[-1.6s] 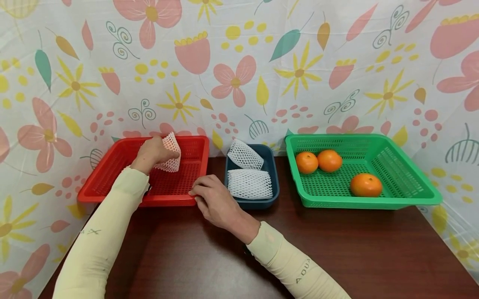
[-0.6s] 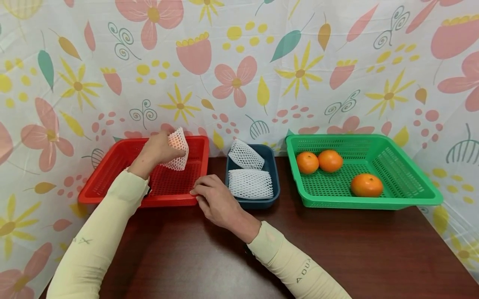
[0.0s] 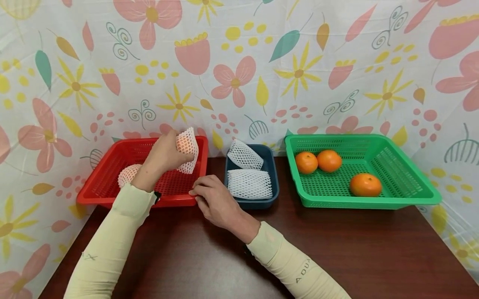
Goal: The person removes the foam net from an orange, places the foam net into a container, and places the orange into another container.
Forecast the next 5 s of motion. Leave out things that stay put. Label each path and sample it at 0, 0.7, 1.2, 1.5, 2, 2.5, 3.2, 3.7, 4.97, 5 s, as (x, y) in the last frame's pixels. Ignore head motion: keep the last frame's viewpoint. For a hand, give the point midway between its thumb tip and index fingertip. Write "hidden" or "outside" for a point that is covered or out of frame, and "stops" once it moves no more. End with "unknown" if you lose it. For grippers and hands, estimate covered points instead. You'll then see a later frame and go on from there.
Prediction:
orange: (183, 148) (193, 150) (201, 155) (205, 159) (211, 164) (221, 173) (226, 178) (225, 177) (232, 179) (232, 179)
white foam net: (186, 151) (196, 153) (204, 157) (210, 162) (215, 167) (225, 174) (229, 179) (229, 179) (234, 182) (235, 182)
left hand: (195, 143) (206, 147) (213, 153) (218, 157) (225, 163) (236, 171) (238, 175) (236, 177) (241, 180) (241, 180)
right hand: (201, 197) (201, 196) (201, 195) (201, 193) (202, 194) (214, 194) (230, 186) (250, 168) (269, 176) (268, 176)

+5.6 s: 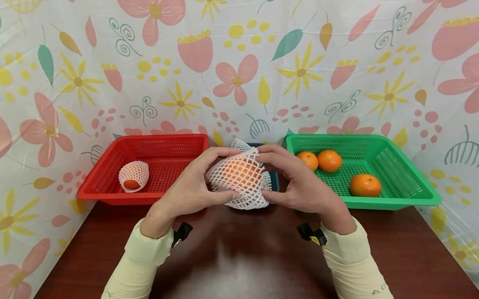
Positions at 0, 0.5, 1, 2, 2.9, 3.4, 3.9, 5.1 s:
orange: (241, 174) (245, 173) (248, 173) (261, 170) (295, 153) (304, 149) (317, 138) (339, 129)
white foam net: (239, 179) (242, 178) (243, 178) (242, 176) (237, 163) (239, 150) (246, 149) (257, 167)
left hand: (247, 175) (248, 174) (247, 174) (237, 170) (233, 158) (235, 157) (243, 157) (256, 168)
right hand: (264, 179) (261, 178) (255, 180) (265, 171) (297, 155) (308, 149) (323, 136) (343, 128)

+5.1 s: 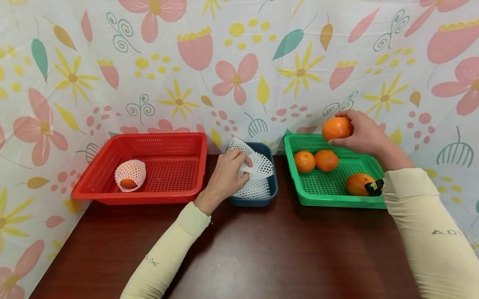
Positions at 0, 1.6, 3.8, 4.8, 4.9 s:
orange: (338, 130) hidden (351, 161) stops
left hand: (255, 168) (256, 179) (257, 168) (250, 162) (250, 162)

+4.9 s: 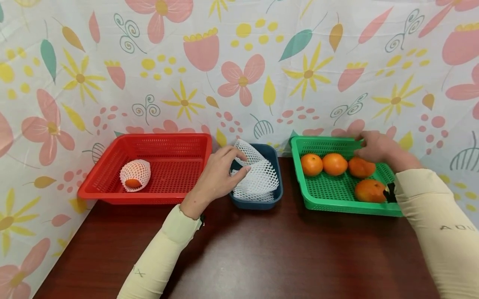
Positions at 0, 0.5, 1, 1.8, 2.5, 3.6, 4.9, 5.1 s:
left hand: (255, 164) (251, 162) (249, 161) (243, 162) (232, 165) (204, 164) (180, 155) (176, 154)
right hand: (362, 145) (349, 137) (324, 140) (286, 160) (262, 170) (229, 183) (206, 195) (206, 196)

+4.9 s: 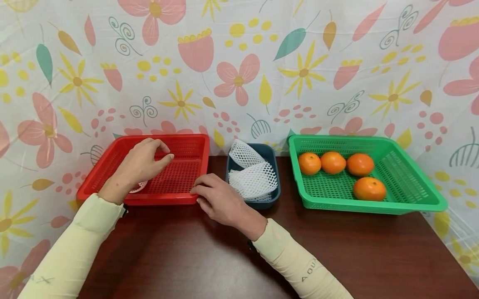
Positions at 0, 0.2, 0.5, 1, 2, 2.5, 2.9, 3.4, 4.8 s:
orange: (136, 184) (136, 184) (136, 184) (136, 184) (133, 179) (135, 178) (135, 178) (137, 176) (149, 162)
white foam net: (138, 185) (138, 185) (138, 185) (138, 185) (139, 180) (142, 178) (142, 178) (144, 177) (154, 165)
left hand: (177, 156) (172, 155) (164, 154) (156, 156) (149, 170) (146, 170) (148, 173) (147, 168) (161, 160)

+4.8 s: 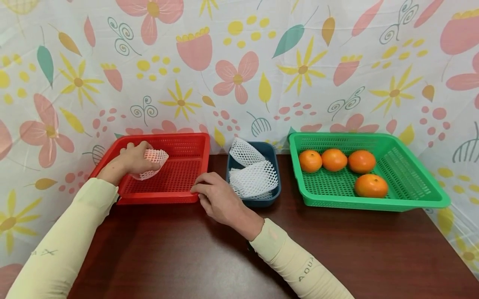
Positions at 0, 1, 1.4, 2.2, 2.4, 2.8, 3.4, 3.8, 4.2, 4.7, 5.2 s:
orange: (149, 161) (171, 159) (177, 161) (191, 163) (195, 164) (201, 172) (208, 178) (212, 186) (219, 189) (227, 191) (230, 189)
white foam net: (151, 163) (175, 161) (181, 162) (197, 165) (201, 165) (207, 173) (213, 179) (218, 186) (224, 191) (228, 193) (231, 192)
left hand: (162, 159) (181, 159) (187, 160) (202, 162) (206, 163) (213, 172) (218, 178) (224, 185) (228, 188) stops
right hand: (203, 194) (204, 195) (204, 196) (205, 197) (206, 198) (211, 197) (228, 189) (254, 182) (269, 184) (267, 192) (258, 198)

